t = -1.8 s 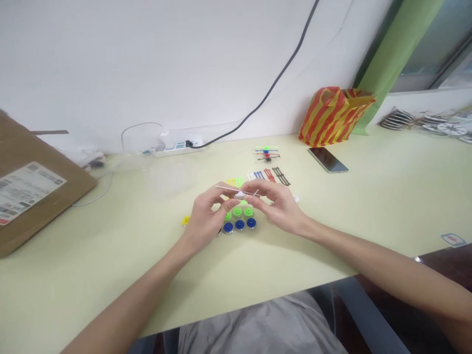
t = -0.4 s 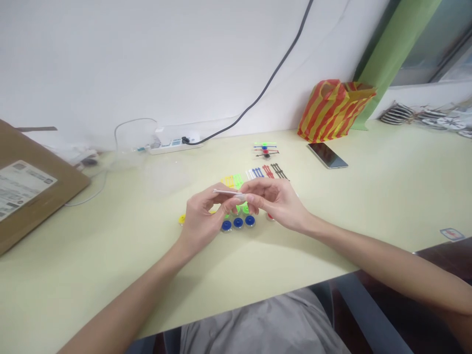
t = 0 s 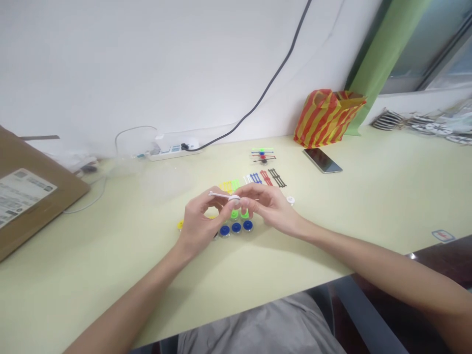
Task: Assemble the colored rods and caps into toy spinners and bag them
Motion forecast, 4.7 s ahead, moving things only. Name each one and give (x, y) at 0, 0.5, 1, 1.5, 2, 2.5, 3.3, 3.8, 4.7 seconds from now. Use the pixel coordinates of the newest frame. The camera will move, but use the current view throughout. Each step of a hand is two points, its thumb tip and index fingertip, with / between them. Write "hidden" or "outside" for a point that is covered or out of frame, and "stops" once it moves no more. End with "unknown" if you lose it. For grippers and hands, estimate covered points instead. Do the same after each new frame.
white rod-and-cap spinner: (234, 199) (240, 204) (242, 207) (237, 202) (241, 201) (264, 135) (261, 144) stops
left hand: (237, 204)/(236, 206) (243, 209)/(242, 213) (244, 211)/(242, 217) (236, 202)/(237, 211) (238, 200)/(240, 213) (211, 183)/(224, 192) (201, 188)/(218, 197) (202, 186)/(212, 188) (182, 207)/(193, 208)
right hand: (239, 203)/(233, 201) (243, 211)/(244, 206) (245, 216)/(247, 207) (243, 208)/(239, 203) (246, 206)/(241, 205) (270, 137)/(268, 139) (264, 145)/(263, 145) (267, 141)/(261, 142) (264, 186)/(254, 189)

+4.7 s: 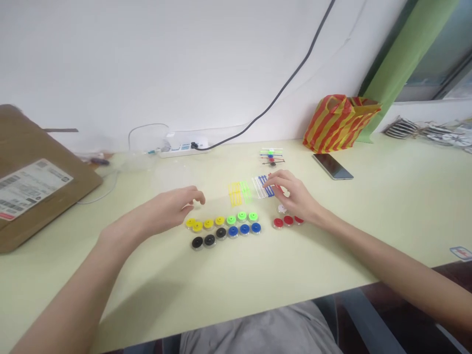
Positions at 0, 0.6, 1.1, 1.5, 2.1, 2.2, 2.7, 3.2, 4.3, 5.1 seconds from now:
yellow cap: (190, 223) (190, 223) (189, 216) (186, 212) (184, 211) (182, 206) (172, 194) (179, 192) (229, 193) (244, 209)
yellow rod: (239, 193) (239, 193) (239, 193) (239, 193) (239, 193) (239, 193) (239, 194) (239, 194) (246, 188) (244, 201)
left hand: (193, 204)/(202, 205) (195, 214)/(193, 220) (197, 218)/(193, 225) (193, 212)/(189, 218) (192, 211)/(190, 215) (191, 207)/(190, 209) (188, 192)/(187, 195) (191, 193)/(193, 188) (239, 197)/(236, 193) (249, 211)/(247, 212)
right hand: (275, 188)/(264, 191) (256, 193)/(240, 193) (246, 201)/(238, 196) (249, 197)/(244, 199) (242, 192)/(243, 195) (242, 192)/(243, 195) (240, 194)/(241, 197) (239, 193)/(240, 196) (256, 191)/(256, 188) (253, 205)/(252, 209)

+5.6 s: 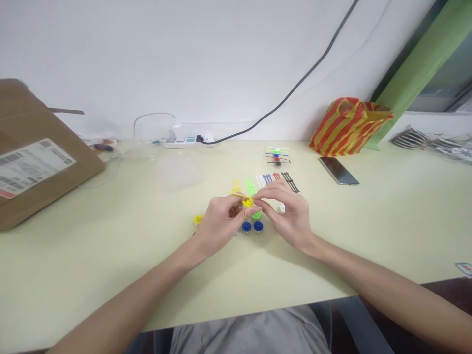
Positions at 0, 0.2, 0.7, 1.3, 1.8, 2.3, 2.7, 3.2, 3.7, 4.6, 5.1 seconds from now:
yellow cap: (248, 203) (249, 203) (249, 202) (249, 206) (256, 202) (256, 203) (247, 191) (246, 198) (253, 192) (273, 145) (275, 150)
yellow rod: (248, 198) (248, 198) (247, 198) (248, 202) (256, 198) (256, 200) (248, 188) (242, 201) (249, 191) (273, 144) (275, 149)
left hand: (258, 207)/(250, 215) (262, 208)/(256, 216) (264, 210)/(256, 214) (269, 211)/(260, 220) (269, 217)/(267, 206) (267, 211)/(267, 213) (258, 197)/(254, 204) (258, 205)/(255, 202) (256, 205)/(256, 199) (253, 206)/(260, 203) (196, 168)/(201, 163)
right hand: (258, 202)/(252, 202) (259, 201)/(253, 204) (261, 200)/(255, 203) (257, 210)/(253, 205) (258, 207)/(259, 201) (259, 208)/(261, 205) (262, 204)/(252, 187) (261, 201)/(247, 189) (258, 190)/(257, 192) (273, 145)/(274, 142) (280, 145)/(277, 132)

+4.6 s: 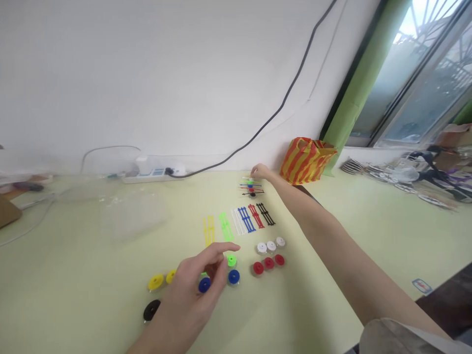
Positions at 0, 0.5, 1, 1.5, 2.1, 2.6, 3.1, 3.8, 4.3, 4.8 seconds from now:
clear plastic bag: (134, 214) (134, 214) (134, 214) (132, 221) (124, 230) (135, 224) (158, 221) (202, 237) (215, 238) (202, 264)
left hand: (230, 261)/(238, 253) (163, 213)/(170, 205) (144, 232)/(147, 223) (138, 229)/(144, 224) (128, 221)/(136, 216) (138, 227)/(144, 216) (151, 222)/(177, 206) (177, 236)/(197, 231) (187, 230)/(184, 209) (172, 230)/(178, 232)
right hand: (249, 177)/(250, 174) (255, 179)/(252, 167) (270, 214)/(263, 201) (271, 215)/(265, 215) (276, 214)/(269, 216) (277, 214)/(270, 217) (271, 209)/(262, 202) (225, 224)/(223, 211) (236, 233)/(229, 242) (229, 244)/(217, 235)

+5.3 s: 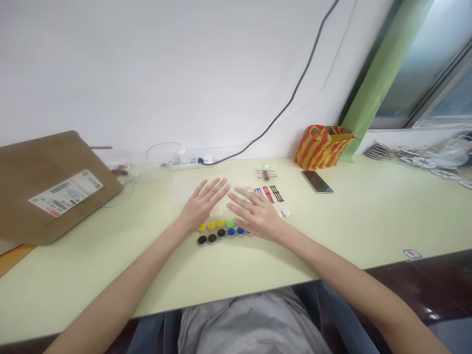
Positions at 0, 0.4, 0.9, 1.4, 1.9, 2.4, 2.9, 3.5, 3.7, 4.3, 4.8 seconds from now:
clear plastic bag: (227, 202) (226, 200) (218, 198) (202, 197) (220, 201) (222, 199) (224, 199) (226, 201) (226, 207) (227, 213) (226, 196)
black rod-and-cap spinner: (266, 178) (266, 178) (266, 178) (266, 174) (246, 197) (251, 194) (248, 196) (242, 200) (238, 200) (222, 218) (215, 202)
left hand: (203, 202)/(231, 187) (194, 201)/(221, 182) (194, 195)/(204, 173) (191, 190)/(190, 176) (205, 189)/(203, 196) (208, 191)/(206, 198) (205, 190)/(206, 196) (209, 192)/(210, 195) (214, 196)/(217, 198) (224, 204)/(229, 202) (204, 189)/(208, 187)
right hand: (237, 219)/(227, 211) (251, 201)/(234, 195) (276, 179)/(272, 177) (274, 174)/(272, 176) (258, 192)/(254, 196) (262, 190)/(258, 194) (258, 192)/(256, 196) (254, 197)/(249, 201) (251, 200)/(247, 204) (240, 213)/(232, 214) (272, 170)/(267, 171)

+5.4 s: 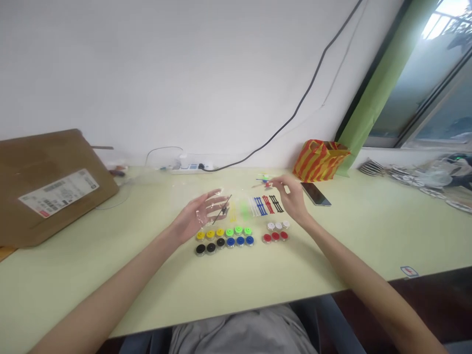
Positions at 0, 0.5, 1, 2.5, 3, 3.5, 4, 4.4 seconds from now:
clear plastic bag: (225, 207) (232, 216) (232, 214) (231, 216) (224, 206) (227, 210) (229, 212) (232, 208)
black rod-and-cap spinner: (223, 211) (229, 222) (234, 222) (236, 227) (228, 215) (232, 218) (231, 221) (233, 217)
red rod-and-cap spinner: (268, 186) (252, 212) (252, 218) (230, 218) (219, 207) (222, 211) (224, 214) (226, 211)
blue rod-and-cap spinner: (265, 181) (265, 181) (265, 181) (265, 181) (265, 181) (265, 180) (274, 198) (272, 203)
left hand: (210, 194)/(221, 191) (218, 200)/(231, 196) (217, 198)/(231, 195) (219, 200)/(233, 200) (209, 193)/(222, 192) (216, 198)/(227, 197) (225, 210)/(228, 202) (226, 211)/(229, 202)
right hand: (277, 182)/(270, 184) (262, 207)/(254, 209) (257, 211)/(254, 217) (260, 204)/(253, 207) (272, 184)/(270, 184) (268, 179)/(268, 181) (281, 190)/(276, 194) (279, 195)/(272, 197)

